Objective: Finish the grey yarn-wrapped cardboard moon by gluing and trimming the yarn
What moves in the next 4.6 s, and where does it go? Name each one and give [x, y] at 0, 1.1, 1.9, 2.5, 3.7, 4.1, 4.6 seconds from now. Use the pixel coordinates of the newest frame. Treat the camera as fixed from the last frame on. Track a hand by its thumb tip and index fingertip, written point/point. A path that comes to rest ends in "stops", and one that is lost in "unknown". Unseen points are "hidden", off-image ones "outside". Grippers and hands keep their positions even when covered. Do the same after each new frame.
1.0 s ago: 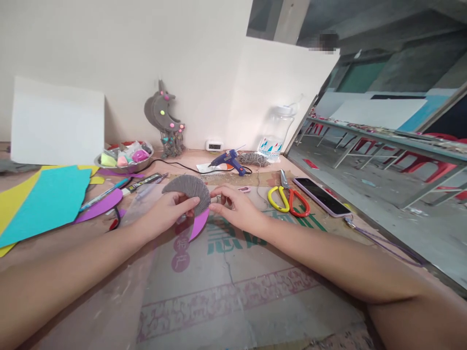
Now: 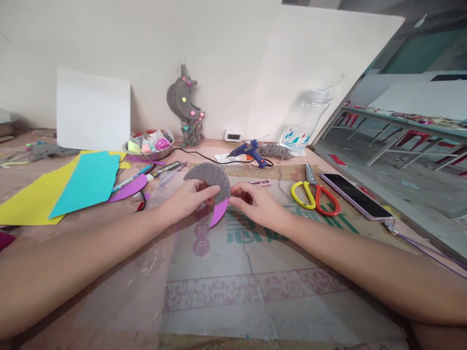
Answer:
right hand: [230, 199]/[228, 197] [234, 192]/[231, 192] [236, 189]/[233, 199] [231, 198]/[231, 199] stops

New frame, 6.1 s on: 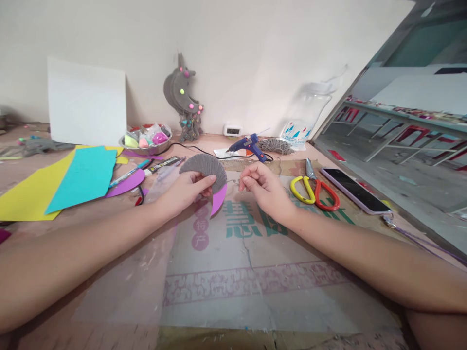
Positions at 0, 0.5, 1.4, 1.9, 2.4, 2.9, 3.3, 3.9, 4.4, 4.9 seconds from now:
small pink thread snips: [262, 177] [262, 177] [262, 177] [257, 179] [253, 181] [251, 178] [265, 164] [251, 185] [248, 188] [248, 189]
right hand: [244, 177]/[243, 178] [236, 183]/[234, 175] [232, 186]/[229, 188] [247, 166]/[240, 169] [257, 170]/[254, 172] [258, 179]/[249, 178] [271, 157]/[261, 156] [250, 190]/[244, 180] [246, 192]/[243, 184] [246, 193]/[243, 186]

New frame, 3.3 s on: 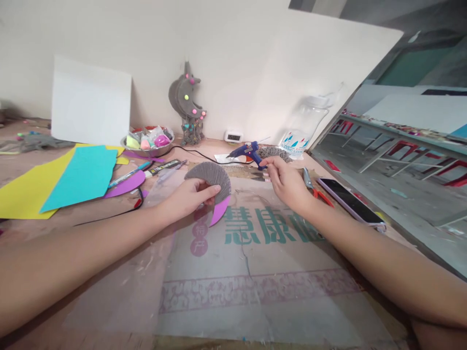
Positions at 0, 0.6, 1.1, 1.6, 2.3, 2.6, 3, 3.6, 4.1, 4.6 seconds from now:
small pink thread snips: [265, 172] [251, 192] [248, 195] stops
right hand: [271, 166]/[261, 165] [250, 197]/[245, 187] [246, 200]/[243, 192] stops

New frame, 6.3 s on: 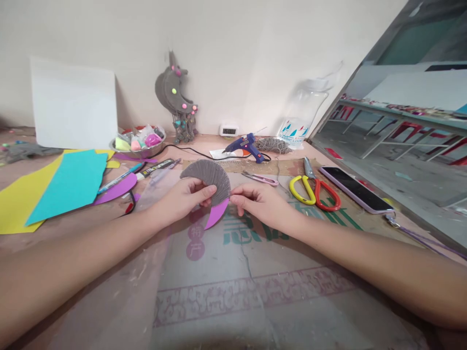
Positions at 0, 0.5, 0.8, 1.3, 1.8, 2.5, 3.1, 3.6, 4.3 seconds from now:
grey yarn-wrapped purple cardboard moon: [215, 177] [216, 179] [216, 177] [216, 175] [215, 185] [208, 175] [203, 171] [205, 174] [198, 172]
blue hot glue gun: [244, 144] [244, 144] [244, 144] [244, 144] [244, 144] [244, 144] [244, 144] [239, 146] [258, 181]
left hand: [219, 188]/[210, 203] [220, 189]/[211, 204] [219, 187]/[211, 203] [218, 184]/[209, 200] [214, 183]/[213, 202] [209, 180]/[208, 189] [211, 177]/[204, 191] [212, 179]/[210, 188] [206, 177]/[199, 192]
right hand: [231, 198]/[228, 205] [231, 197]/[231, 205] [235, 191]/[232, 203] [228, 202]/[236, 210] [242, 202]/[241, 201] [242, 187]/[243, 193] [266, 152]/[265, 154] [240, 155]/[239, 151] [255, 190]/[253, 193]

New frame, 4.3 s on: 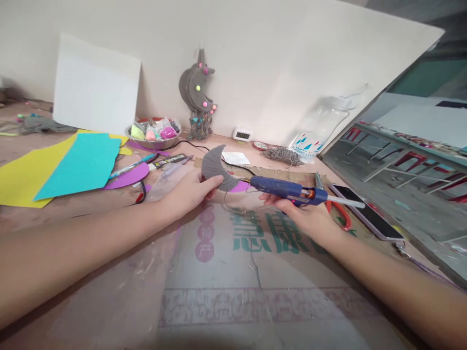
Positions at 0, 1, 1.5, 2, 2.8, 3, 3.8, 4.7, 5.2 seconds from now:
blue hot glue gun: [288, 191] [270, 205] [270, 205] [272, 203] [276, 201] [277, 199] [280, 196] [280, 194] [281, 200]
left hand: [224, 178]/[214, 192] [225, 178]/[219, 184] stops
right hand: [273, 198]/[269, 201] [257, 214]/[266, 214] [256, 213]/[268, 214] [259, 211]/[265, 210] [262, 208]/[265, 203] [263, 206]/[267, 203] [264, 202]/[266, 196] [266, 201]/[267, 196] [267, 205]/[270, 200]

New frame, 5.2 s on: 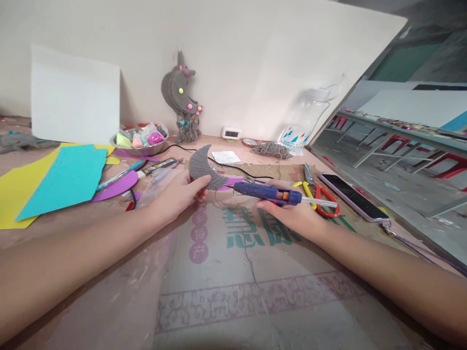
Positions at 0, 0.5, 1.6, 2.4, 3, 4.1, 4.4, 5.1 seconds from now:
grey yarn-wrapped purple cardboard moon: [204, 169] [204, 168] [203, 170] [214, 180] [214, 180] [219, 188] [217, 183] [218, 183]
blue hot glue gun: [268, 193] [265, 136] [246, 146] stops
left hand: [213, 177]/[209, 184] [213, 177]/[210, 186] [210, 172]/[203, 156] [222, 198]/[216, 185] [220, 194]/[214, 186] [210, 179]/[215, 188] [210, 174]/[211, 181] [220, 188]/[221, 178]
right hand: [256, 200]/[259, 195] [258, 143]/[259, 151] [229, 214]/[229, 212] [246, 189]/[244, 191] [249, 188]/[247, 192] [250, 186]/[243, 181] [240, 206]/[242, 197] [248, 195]/[248, 197]

